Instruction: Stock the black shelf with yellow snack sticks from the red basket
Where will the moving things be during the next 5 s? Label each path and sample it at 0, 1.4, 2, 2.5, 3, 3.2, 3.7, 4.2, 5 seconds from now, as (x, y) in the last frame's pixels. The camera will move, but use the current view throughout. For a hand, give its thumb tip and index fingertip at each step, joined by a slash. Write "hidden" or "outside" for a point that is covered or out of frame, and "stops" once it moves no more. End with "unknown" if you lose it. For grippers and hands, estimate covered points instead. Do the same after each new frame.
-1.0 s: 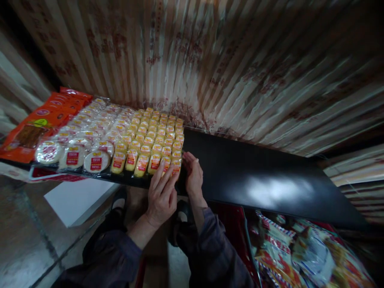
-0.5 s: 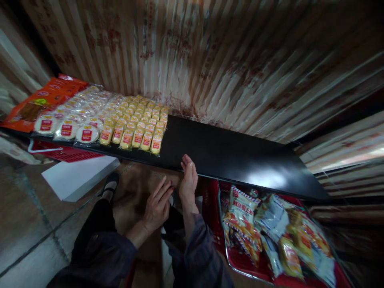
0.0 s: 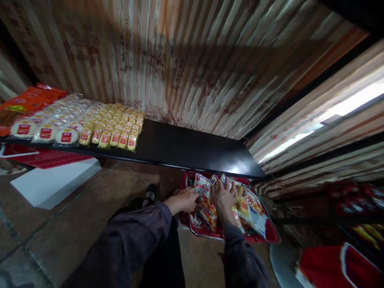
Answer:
red plastic basket of snacks: (228, 208) (229, 208) (200, 211) (182, 209) (183, 214) (184, 208) stops
white snack packet with striped edges: (204, 189) (204, 189) (204, 189) (204, 189) (204, 189) (204, 189) (204, 189) (204, 189) (154, 183)
left hand: (197, 205)/(200, 201) (195, 210)/(196, 207) (158, 205)/(161, 200) (141, 200)/(142, 203) (151, 181)/(152, 181) (151, 179)/(152, 181) (152, 182)/(153, 180) (155, 180)/(154, 178) (159, 188)/(157, 175)
right hand: (214, 184)/(217, 180) (203, 191)/(206, 188) (176, 189)/(178, 186) (158, 191)/(159, 188) stops

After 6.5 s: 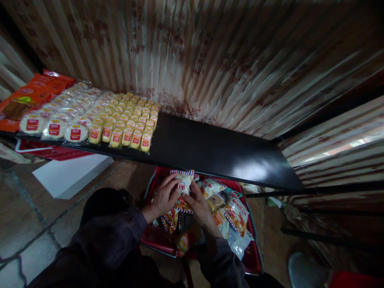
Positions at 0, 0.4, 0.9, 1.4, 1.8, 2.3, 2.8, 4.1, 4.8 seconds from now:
white snack packet with striped edges: (182, 185) (182, 189) (183, 196) (182, 202) (188, 194) (190, 189) (186, 199) (187, 195) (183, 199)
right hand: (182, 193)/(185, 177) (186, 195)/(186, 182) (194, 195)/(186, 189) (196, 204)/(182, 200) (200, 192)/(188, 189) (201, 186)/(190, 182) (199, 194)/(190, 201) (198, 200)/(192, 193) (195, 201)/(193, 191)

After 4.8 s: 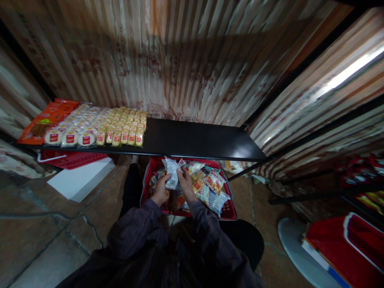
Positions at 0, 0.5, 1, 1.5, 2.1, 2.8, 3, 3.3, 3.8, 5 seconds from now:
white snack packet with striped edges: (172, 173) (173, 172) (172, 166) (171, 158) (175, 156) (171, 149) (170, 146) (166, 141) (164, 137) (159, 121)
left hand: (172, 175)/(171, 172) (172, 172)/(174, 170) (172, 165)/(172, 164) (170, 159)/(169, 156) (169, 159)/(167, 153) (166, 150)/(166, 150) (166, 148)/(164, 147) (162, 142)/(160, 141) (158, 140)/(156, 137) (158, 133)/(156, 126)
right hand: (179, 171)/(179, 168) (180, 171)/(176, 171) (179, 164)/(177, 164) (178, 159)/(176, 159) (175, 159)/(178, 155) (172, 150)/(173, 148) (170, 147)/(172, 145) (169, 142)/(171, 140) (166, 141)/(168, 137) (160, 128)/(161, 125)

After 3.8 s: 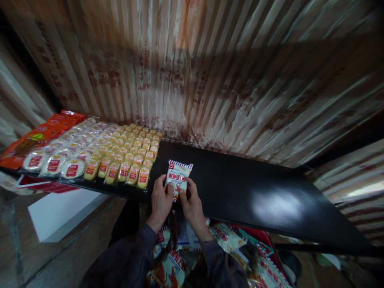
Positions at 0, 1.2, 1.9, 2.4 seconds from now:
white snack packet with striped edges: (178, 179) (174, 150) (172, 144) (169, 142)
left hand: (168, 184)/(167, 177) (170, 167)/(169, 157) (171, 159)/(171, 150) (172, 156)/(170, 149)
right hand: (181, 189)/(185, 179) (174, 160)/(176, 155) (173, 153)/(175, 146) (172, 151)/(172, 144)

